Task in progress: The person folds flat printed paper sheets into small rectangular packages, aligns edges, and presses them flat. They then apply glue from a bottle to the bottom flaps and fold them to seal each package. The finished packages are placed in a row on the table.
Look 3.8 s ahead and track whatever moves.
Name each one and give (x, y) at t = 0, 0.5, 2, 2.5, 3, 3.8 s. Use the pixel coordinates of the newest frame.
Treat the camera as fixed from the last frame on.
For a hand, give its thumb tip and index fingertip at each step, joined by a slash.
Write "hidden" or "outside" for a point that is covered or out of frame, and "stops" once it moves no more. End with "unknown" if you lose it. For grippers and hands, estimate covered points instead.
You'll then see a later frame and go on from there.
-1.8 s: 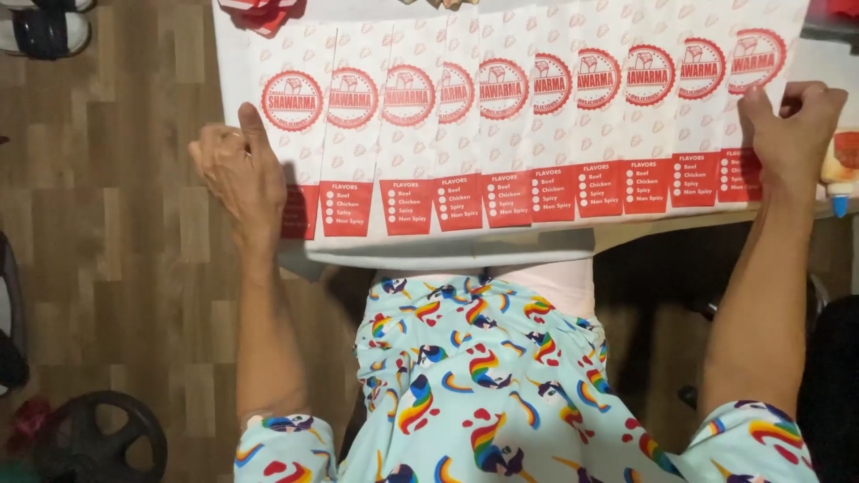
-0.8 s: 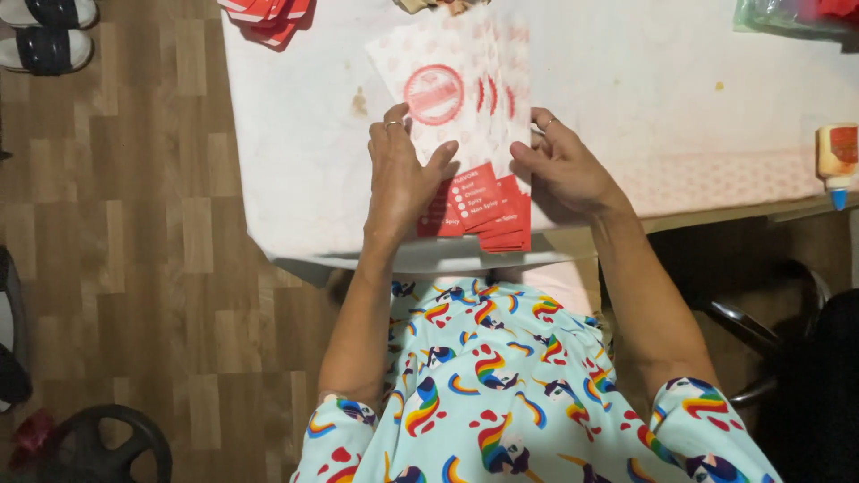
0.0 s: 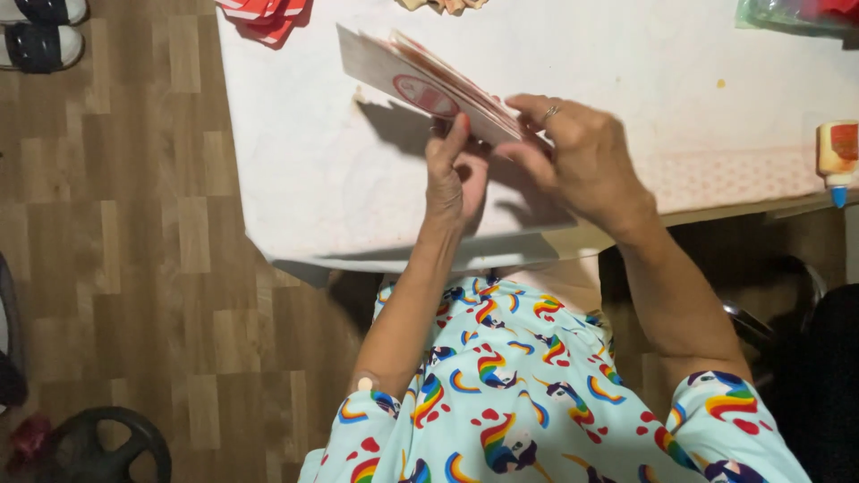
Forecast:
stack of red and white shawarma sleeves: (440, 94) (475, 143) (537, 151) (581, 227) (756, 375) (697, 323)
left hand: (465, 110)/(455, 88) (432, 144)/(382, 89) (475, 146)/(451, 107) (713, 311)/(697, 229) (734, 370)/(691, 361) (673, 311)/(668, 306)
right hand: (500, 146)/(510, 100) (559, 169)/(561, 116) (624, 178)/(639, 168) (669, 272)/(722, 239) (686, 364)/(728, 327) (679, 315)/(688, 303)

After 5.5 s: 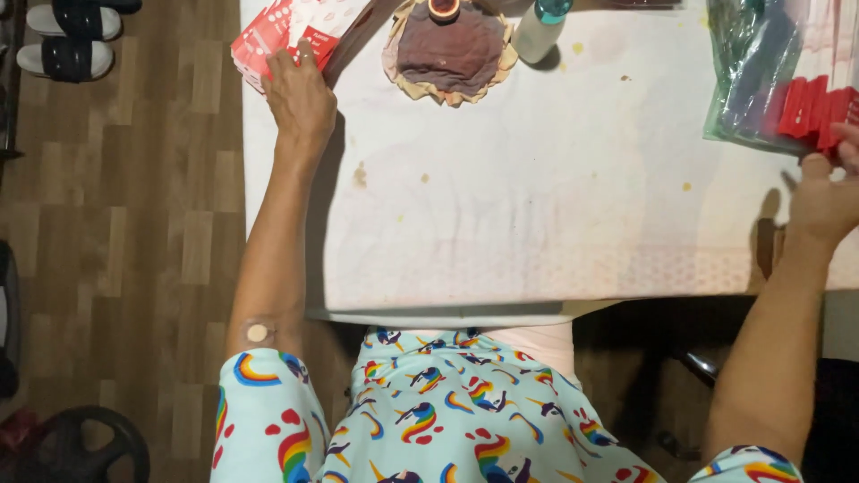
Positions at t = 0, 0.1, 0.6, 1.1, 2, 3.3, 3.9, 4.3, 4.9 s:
stack of red and white shawarma sleeves: (832, 74) (818, 87) (818, 87) hidden hidden hidden hidden hidden hidden
red and white shawarma paper sleeve: hidden hidden (404, 98) (516, 174) (565, 179) (587, 188) (586, 186) (587, 193) (654, 179)
red and white shawarma paper sleeve: hidden hidden hidden (471, 174) (498, 179) stops
left hand: (308, 78)/(299, 41) (301, 85)/(305, 45) (392, 168)/(394, 156) (506, 276)/(497, 250) (580, 287)/(583, 258) (581, 279)/(569, 274) (567, 277)/(570, 274) (563, 286)/(569, 275) (538, 277)/(537, 249)
right hand: (813, 157)/(834, 126) (789, 163)/(812, 135) (566, 209)/(566, 188) (532, 223)/(546, 206) (573, 288)/(588, 249) (594, 278)/(597, 276) (601, 273)/(604, 263) (581, 260)/(609, 254) (664, 250)/(673, 248)

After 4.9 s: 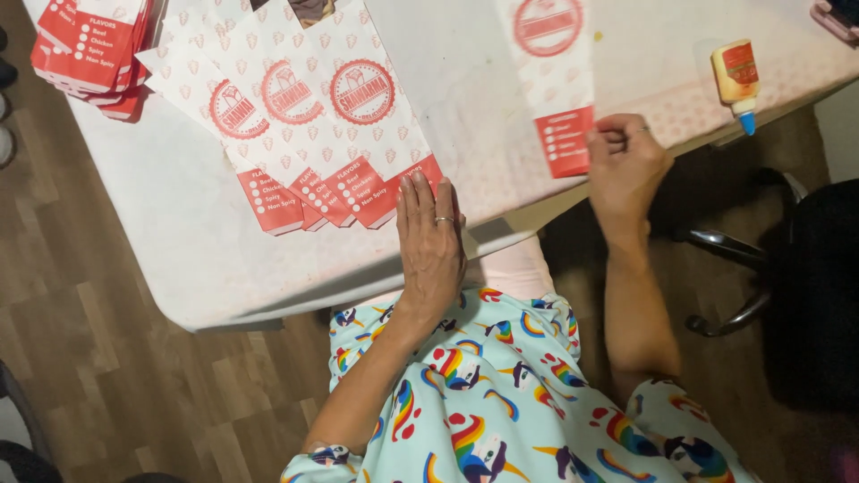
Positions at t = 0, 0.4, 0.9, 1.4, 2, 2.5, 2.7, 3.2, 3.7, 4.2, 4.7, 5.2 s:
red and white shawarma paper sleeve: (553, 56) (611, 43) (616, 47) (616, 47) (616, 47) (616, 47) (616, 47) (616, 47) (621, 40) stops
red and white shawarma paper sleeve: (377, 122) (460, 93) (459, 95) (462, 94) (462, 95) (462, 96) (459, 94) (461, 94) (459, 98) (529, 72) (551, 59) (555, 59)
left hand: (460, 211)/(446, 180) (508, 197)/(524, 164) (502, 219)/(494, 202) (494, 213)/(486, 207) (493, 204)/(484, 204) (489, 199)/(482, 199) (477, 199)/(479, 194) (485, 200)/(490, 169) (512, 203)/(489, 156) (570, 182)/(539, 130) (597, 164)/(565, 118) (595, 177)/(563, 125)
right hand: (593, 133)/(600, 127) (654, 113)/(658, 108) (535, 189)/(534, 182) (507, 204)/(507, 199) (504, 197)/(507, 194) (506, 190)/(508, 188) (511, 186)/(506, 179) (583, 146)/(589, 132) (620, 115)/(658, 89) (616, 118)/(651, 93) (627, 115)/(657, 106) (649, 117)/(663, 109)

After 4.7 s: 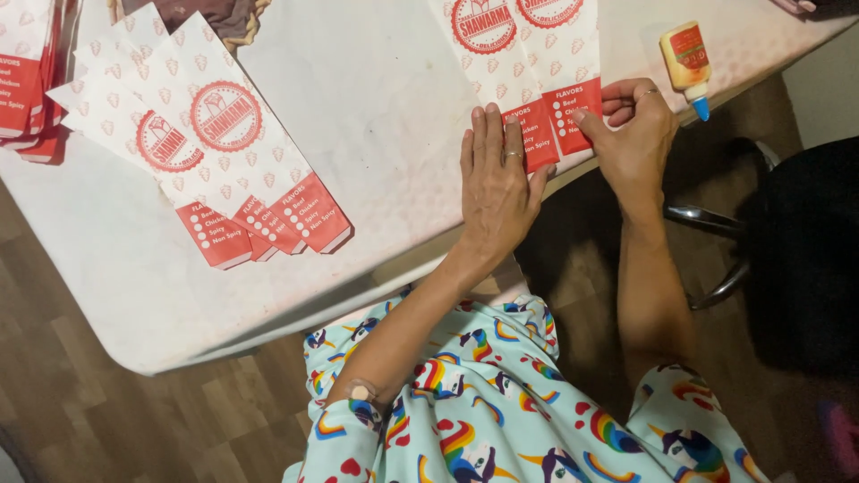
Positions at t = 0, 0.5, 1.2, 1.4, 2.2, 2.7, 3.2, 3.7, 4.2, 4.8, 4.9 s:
red and white shawarma paper sleeve: (252, 145) (252, 145) (299, 139) (312, 145) (439, 90) (436, 87) (437, 86) (445, 83) stops
left hand: (551, 164)/(512, 120) (550, 178)/(510, 128) (359, 198)/(312, 170) (354, 215)/(325, 179) (483, 215)/(474, 190) (484, 208)/(475, 192) (480, 197)/(474, 196) (471, 195)/(474, 172) (487, 192)/(482, 165) (454, 200)/(437, 172) (378, 197)/(356, 174)
right hand: (577, 110)/(606, 99) (602, 109)/(614, 100) (378, 201)/(383, 167) (350, 204)/(367, 169) (489, 129)/(496, 119) (484, 203)/(481, 193) (486, 190)/(488, 187) (517, 172)/(505, 165) (526, 182)/(524, 147) (524, 186)/(531, 149) (519, 187)/(523, 153)

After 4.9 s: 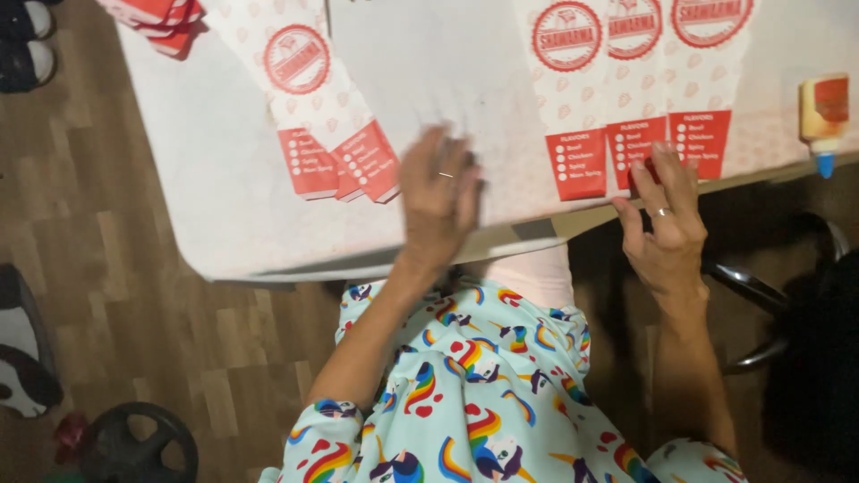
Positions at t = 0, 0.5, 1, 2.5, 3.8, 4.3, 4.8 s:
red and white shawarma paper sleeve: (319, 93) (340, 86) (418, 74) (513, 85) (518, 85) (511, 88) (511, 88)
red and white shawarma paper sleeve: (294, 122) (303, 96) (313, 66) (313, 63) (313, 63) (313, 63) (303, 65)
left hand: (477, 169)/(464, 141) (368, 147)/(341, 115) (359, 153)/(333, 117) (535, 211)/(536, 206) (533, 201)/(526, 203) (432, 166)/(421, 159) (340, 116)/(253, 82)
right hand: (615, 195)/(633, 163) (404, 161)/(418, 130) (456, 144)/(459, 135) (542, 208)/(543, 200) (543, 199)/(547, 193) (548, 197)/(541, 187) (528, 180)/(510, 175)

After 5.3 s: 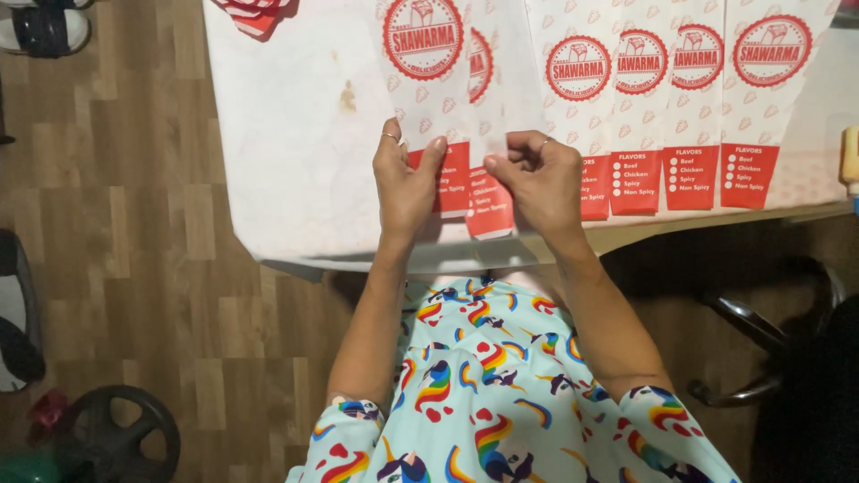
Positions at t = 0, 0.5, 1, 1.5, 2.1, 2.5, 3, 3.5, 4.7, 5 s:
red and white shawarma paper sleeve: (485, 102) (516, 101) (519, 98) (521, 98) (532, 100) stops
red and white shawarma paper sleeve: (429, 76) (445, 105) (450, 105) (450, 105) (450, 105) (450, 105) (450, 105) (450, 105) (454, 107) (462, 103)
left hand: (442, 140)/(420, 114) (466, 162)/(426, 120) (528, 223)/(523, 209) (530, 221)/(522, 212) (537, 221)/(530, 217) (534, 217)/(527, 219) (519, 215)/(526, 212) (479, 201)/(486, 187) (464, 167)/(424, 120) (478, 166)/(432, 120)
right hand: (491, 161)/(504, 140) (538, 151)/(561, 127) (538, 217)/(537, 203) (534, 216)/(539, 213) (547, 218)/(546, 218) (544, 216)/(551, 220) (552, 212)/(548, 211) (545, 211)/(544, 207) (543, 211)/(536, 206) (544, 210)/(536, 206)

